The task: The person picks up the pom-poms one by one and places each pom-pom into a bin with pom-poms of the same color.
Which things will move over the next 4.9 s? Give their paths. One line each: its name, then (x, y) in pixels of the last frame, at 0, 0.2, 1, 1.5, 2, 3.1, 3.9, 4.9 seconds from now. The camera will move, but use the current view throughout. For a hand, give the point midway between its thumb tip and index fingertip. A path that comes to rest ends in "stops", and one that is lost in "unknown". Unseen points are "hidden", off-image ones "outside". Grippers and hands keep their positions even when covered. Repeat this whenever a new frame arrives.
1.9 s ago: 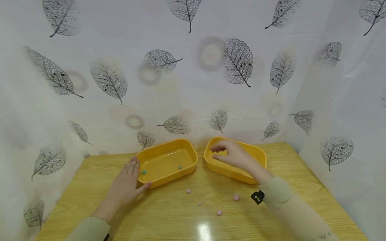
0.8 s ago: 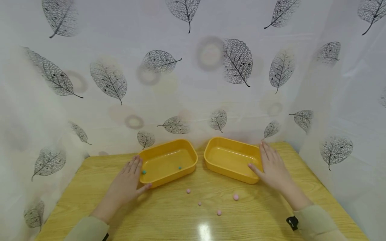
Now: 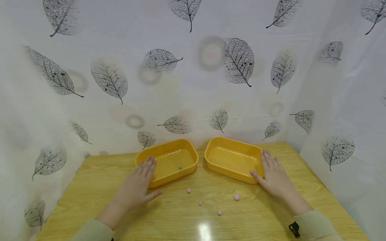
left hand: (158, 177) (161, 179) (178, 188) (185, 192) (186, 188) (190, 192) (189, 191) (194, 189)

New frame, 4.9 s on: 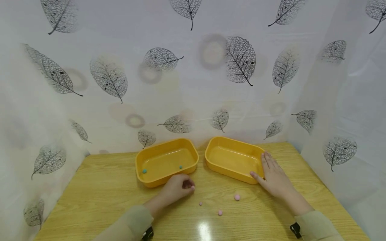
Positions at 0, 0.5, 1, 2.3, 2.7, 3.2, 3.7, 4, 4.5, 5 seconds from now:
pink pom-pom: (193, 187) (205, 174) (214, 159) (244, 160) stops
left hand: (194, 189) (207, 176) (216, 160) (217, 159) (216, 159) (214, 165) (211, 181) (207, 189) (204, 195) (202, 201)

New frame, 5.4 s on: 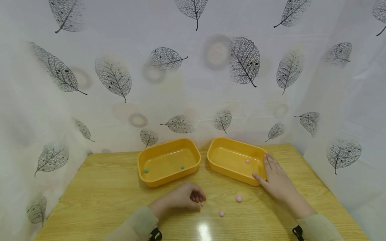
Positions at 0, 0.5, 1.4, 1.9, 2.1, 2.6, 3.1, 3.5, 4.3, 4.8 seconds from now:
small pink pom-pom: (201, 204) (201, 204) (203, 204) (203, 202) (203, 201) (207, 189) (212, 168) (217, 161) (220, 157) hidden
left hand: (202, 206) (202, 207) (203, 206) (204, 205) (204, 203) (207, 191) (214, 170) (218, 163) (221, 158) (220, 158)

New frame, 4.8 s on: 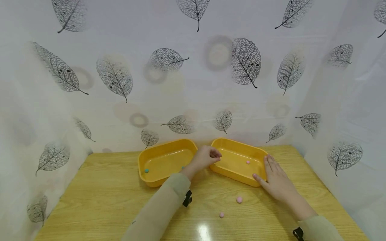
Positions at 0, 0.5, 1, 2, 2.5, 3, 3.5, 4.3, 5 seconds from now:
left hand: (221, 158) (221, 158) (221, 165) (225, 189) (224, 197) (223, 204) (222, 210) (223, 216) (224, 216)

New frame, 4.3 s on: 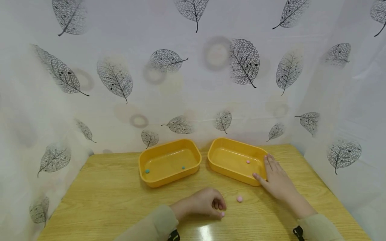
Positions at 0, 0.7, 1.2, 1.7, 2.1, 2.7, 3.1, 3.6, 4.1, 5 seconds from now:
pink pom-pom: (223, 214) (223, 214) (223, 212) (223, 210) (224, 207) (230, 194) (234, 182) (235, 170) (230, 164) (227, 162)
left hand: (224, 215) (224, 216) (224, 215) (224, 212) (225, 210) (232, 196) (236, 184) (237, 172) (232, 165) (229, 163)

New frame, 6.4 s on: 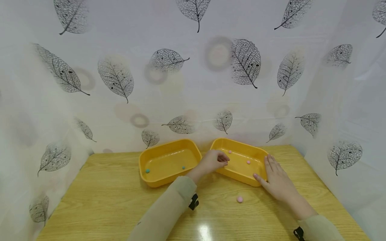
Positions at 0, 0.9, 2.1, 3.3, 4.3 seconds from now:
left hand: (228, 163) (231, 166) (237, 185) (241, 194) (242, 199)

